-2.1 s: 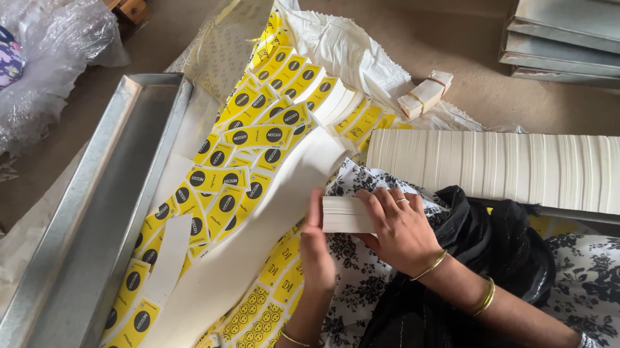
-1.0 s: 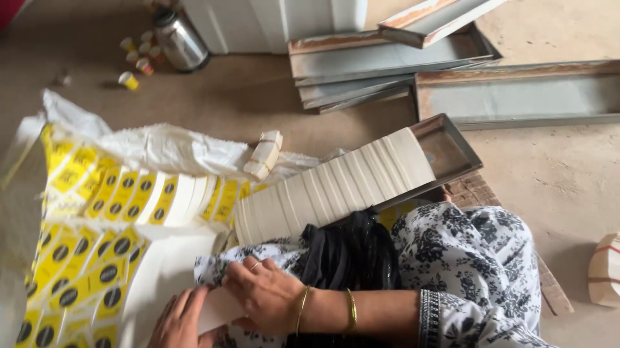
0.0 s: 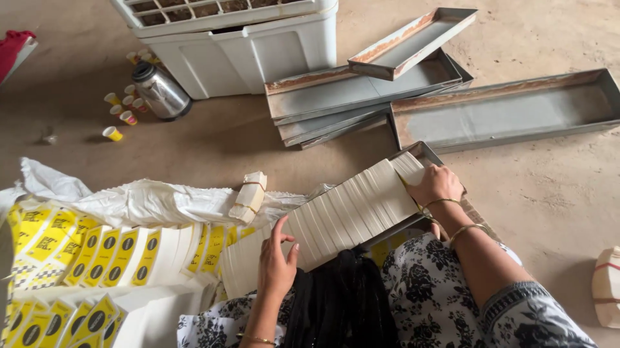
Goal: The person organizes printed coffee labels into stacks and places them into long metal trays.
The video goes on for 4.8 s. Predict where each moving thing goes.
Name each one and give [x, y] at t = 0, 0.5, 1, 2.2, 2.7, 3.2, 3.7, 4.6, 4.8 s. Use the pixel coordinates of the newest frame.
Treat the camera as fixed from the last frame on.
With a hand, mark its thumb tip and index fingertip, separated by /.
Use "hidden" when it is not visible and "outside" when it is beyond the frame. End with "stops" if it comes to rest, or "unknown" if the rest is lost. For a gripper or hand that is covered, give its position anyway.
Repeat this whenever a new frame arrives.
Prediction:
left hand: [298, 246]/[284, 217] [357, 230]/[354, 213] [437, 208]/[410, 166] [426, 180]/[395, 152] [445, 199]/[419, 155] [418, 174]/[396, 148] [404, 222]/[392, 186] [364, 175]/[362, 167] [362, 177]/[363, 168]
right hand: [405, 188]/[425, 177] [400, 160]/[417, 177] [415, 164]/[418, 157] [417, 175]/[406, 153] [430, 180]/[405, 152] [431, 173]/[409, 149] [433, 175]/[408, 152] [425, 176]/[406, 151] [423, 177]/[404, 151]

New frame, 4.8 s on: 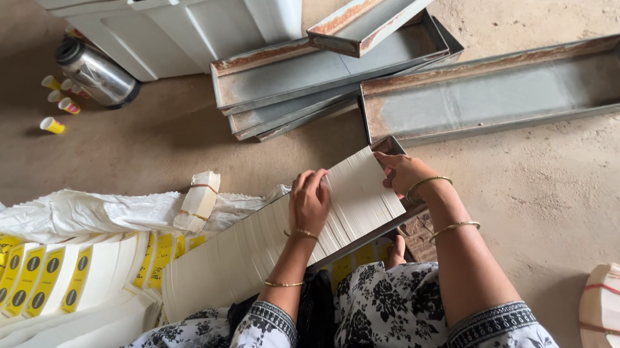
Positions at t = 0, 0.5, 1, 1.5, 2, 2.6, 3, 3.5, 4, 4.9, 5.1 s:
thin stack of yellow and white coffee labels: hidden hidden hidden hidden hidden hidden [35, 253] [52, 225] [30, 223] [119, 336] outside
medium stack of yellow and white coffee labels: hidden hidden hidden hidden hidden hidden [55, 255] [76, 231] [50, 236] [162, 346] outside
left hand: [321, 183]/[324, 172] [321, 186]/[324, 174] [378, 208]/[362, 179] [313, 240]/[289, 212] [81, 239]/[60, 236] [50, 239]/[47, 237] [21, 237]/[8, 233] [25, 267]/[8, 260] outside [106, 334]/[122, 310] outside
right hand: [393, 184]/[374, 151] [387, 190]/[371, 158] [390, 192]/[373, 162] [393, 173]/[382, 158] [396, 160]/[395, 146] [75, 229]/[85, 233] [34, 222]/[37, 236] [32, 194]/[67, 200] [16, 206]/[45, 200] [116, 284]/[125, 268] outside/[109, 346]

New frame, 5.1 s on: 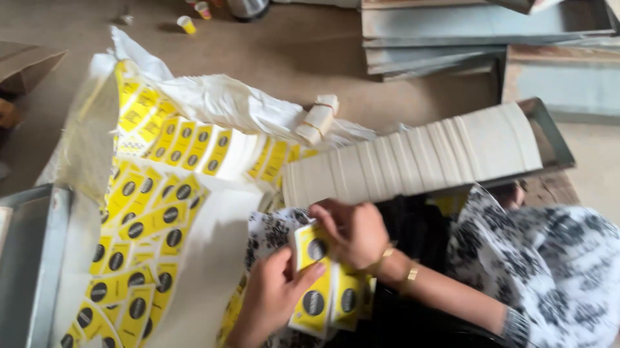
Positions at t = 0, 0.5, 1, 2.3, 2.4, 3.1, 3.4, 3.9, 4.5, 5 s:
thin stack of yellow and white coffee labels: [313, 278] [275, 332] [221, 322] [602, 245] [598, 247] [536, 122] [534, 140] hidden hidden hidden
medium stack of yellow and white coffee labels: [351, 293] [322, 337] [311, 305] [383, 240] [383, 240] hidden hidden hidden hidden [311, 286]
left hand: [325, 273]/[318, 268] [274, 313]/[275, 318] [216, 317]/[221, 320] [589, 231]/[595, 197] [588, 233]/[596, 201] [532, 113]/[522, 99] [541, 154]/[527, 135] [559, 162]/[543, 118] [430, 142]/[422, 120] [287, 281]/[275, 279]
right hand: [314, 212]/[313, 210] [274, 252]/[273, 264] [252, 248]/[269, 254] [600, 273]/[617, 246] [603, 274]/[616, 246] [542, 135]/[547, 136] [537, 130]/[534, 129] [554, 136]/[540, 130] [596, 114]/[582, 113] [324, 261]/[329, 259]

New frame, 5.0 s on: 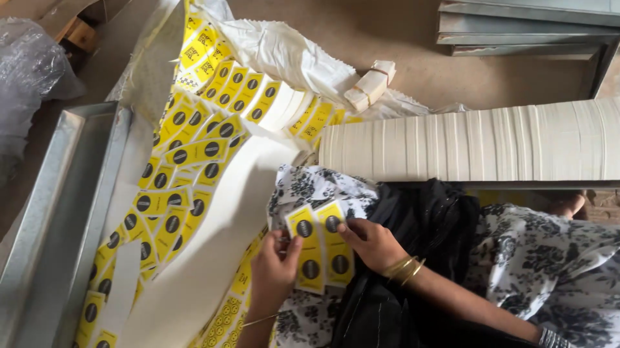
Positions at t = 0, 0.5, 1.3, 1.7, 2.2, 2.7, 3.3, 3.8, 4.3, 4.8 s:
medium stack of yellow and white coffee labels: [322, 246] [322, 210] [323, 203] [282, 231] [290, 227] [314, 221] [302, 227] [294, 229] [290, 235] [289, 230]
left hand: [299, 240]/[288, 238] [328, 218]/[307, 204] [287, 213]/[273, 181] [280, 256]/[259, 221] [270, 250]/[263, 221] [301, 192]/[294, 176] [309, 237]/[282, 199] [286, 238]/[288, 214] [244, 251]/[234, 213] [251, 254]/[267, 215]
right hand: [340, 228]/[345, 227] [339, 218]/[353, 197] [329, 219]/[337, 180] [316, 235]/[304, 208] [332, 229]/[312, 203] [385, 165]/[360, 147] [320, 237]/[316, 199] [309, 231]/[300, 202] [305, 241]/[308, 211] [310, 236]/[306, 206]

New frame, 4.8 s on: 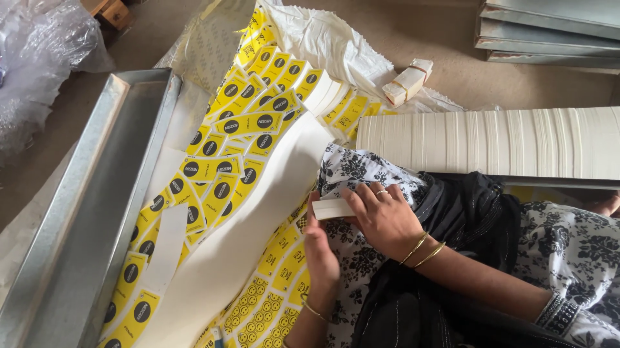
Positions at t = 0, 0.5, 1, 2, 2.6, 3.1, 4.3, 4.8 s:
medium stack of yellow and white coffee labels: [339, 208] [358, 218] [343, 215] outside outside outside hidden hidden
left hand: [297, 229]/[306, 195] [352, 188]/[344, 175] [329, 227]/[327, 199] [506, 179]/[517, 148] [476, 189]/[488, 167] outside [437, 118]/[432, 105] [311, 84]/[299, 74]
right hand: [349, 220]/[348, 189] [353, 228]/[358, 199] [358, 215]/[362, 200] outside outside outside outside [498, 126]/[492, 118]

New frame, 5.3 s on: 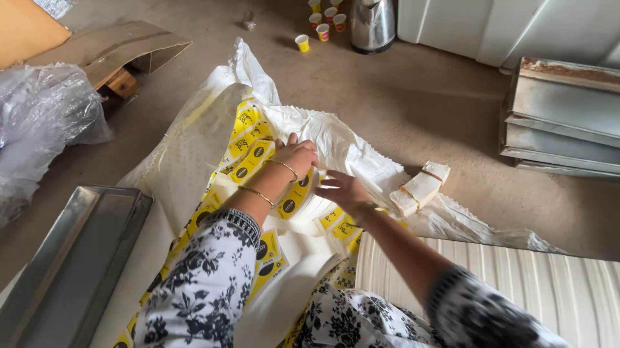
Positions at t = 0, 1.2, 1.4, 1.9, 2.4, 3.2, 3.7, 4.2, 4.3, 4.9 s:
small stack of yellow and white coffee labels: [297, 193] [306, 186] [304, 184] [313, 182] [352, 181] outside outside outside outside outside
left hand: [302, 170]/[314, 169] [292, 157]/[311, 137] [286, 144]/[301, 128] [286, 144]/[301, 133] [291, 142]/[305, 130] outside/[312, 318] outside outside outside outside
right hand: [319, 190]/[325, 174] [306, 177]/[318, 182] [302, 184]/[310, 187] [305, 186]/[310, 186] [359, 182]/[359, 182] outside outside outside outside outside

